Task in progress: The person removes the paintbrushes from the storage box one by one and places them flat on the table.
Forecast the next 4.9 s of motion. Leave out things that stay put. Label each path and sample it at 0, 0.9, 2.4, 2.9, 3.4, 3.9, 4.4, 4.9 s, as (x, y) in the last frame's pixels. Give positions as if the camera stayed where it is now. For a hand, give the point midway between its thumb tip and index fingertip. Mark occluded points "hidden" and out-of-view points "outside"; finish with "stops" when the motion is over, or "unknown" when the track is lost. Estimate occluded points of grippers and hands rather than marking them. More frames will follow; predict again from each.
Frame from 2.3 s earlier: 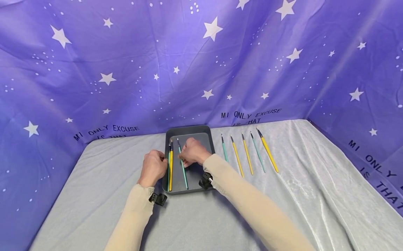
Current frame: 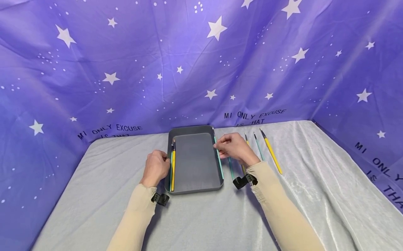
thin teal paintbrush: (218, 153) (228, 152) (257, 150) (266, 149) (274, 147) (279, 146) (282, 148) (282, 150)
right hand: (217, 147) (228, 145) (255, 138) (264, 137) (273, 137) (279, 138) (281, 141) (281, 143)

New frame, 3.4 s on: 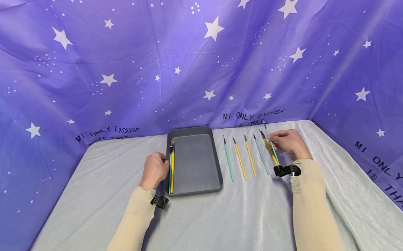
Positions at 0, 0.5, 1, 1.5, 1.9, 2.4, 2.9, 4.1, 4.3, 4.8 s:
thin teal paintbrush: (273, 147) (278, 146) (281, 148) stops
right hand: (272, 137) (278, 138) (281, 141) (280, 143) (282, 143) (281, 140) (263, 137) (219, 142) (212, 143) (199, 148)

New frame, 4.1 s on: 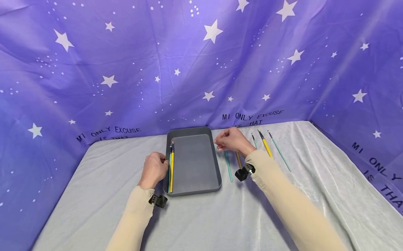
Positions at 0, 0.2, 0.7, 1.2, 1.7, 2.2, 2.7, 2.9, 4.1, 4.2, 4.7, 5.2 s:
thick yellow paintbrush: (172, 167) (172, 167) (172, 167) (172, 167) (172, 167) (172, 167) (175, 166) (176, 164) (184, 159) (185, 158) (191, 155) (198, 153)
right hand: (218, 142) (211, 143) (198, 149) (187, 157) (180, 162) (176, 165) (176, 165) (176, 164) (184, 159) (185, 159) (192, 156) (199, 154)

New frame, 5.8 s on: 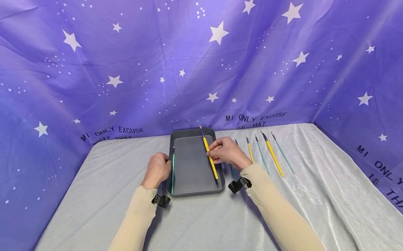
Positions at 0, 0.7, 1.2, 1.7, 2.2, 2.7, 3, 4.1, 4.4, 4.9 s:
thick yellow paintbrush: (209, 153) (217, 150) (223, 147) (232, 144) (240, 141) (248, 140) (251, 139) (267, 138) (270, 138) (277, 139)
right hand: (211, 153) (219, 152) (226, 149) (234, 145) (242, 142) (250, 141) (253, 140) (270, 138) (272, 139) (279, 141)

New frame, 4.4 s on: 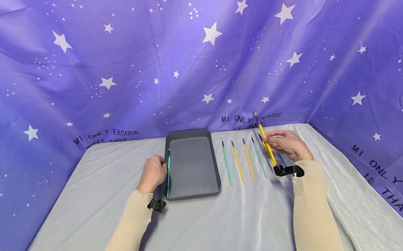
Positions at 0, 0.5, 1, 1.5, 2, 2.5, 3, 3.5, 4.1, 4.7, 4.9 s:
thick yellow paintbrush: (265, 139) (272, 140) (279, 141) (286, 142) (288, 144) (288, 147) stops
right hand: (267, 140) (274, 141) (281, 143) (287, 143) (290, 145) (292, 149) (292, 152) (292, 152) (281, 140) (258, 138) (253, 139)

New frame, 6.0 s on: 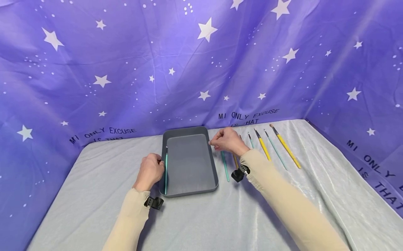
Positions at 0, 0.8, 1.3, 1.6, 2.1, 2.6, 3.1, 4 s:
teal paintbrush with black ferrule: (166, 170) (166, 170) (166, 170) (166, 170) (166, 170) (166, 170) (165, 169) (173, 165)
right hand: (214, 144) (194, 150) (185, 154) (179, 159) (171, 166) (169, 167) (167, 169) (174, 163)

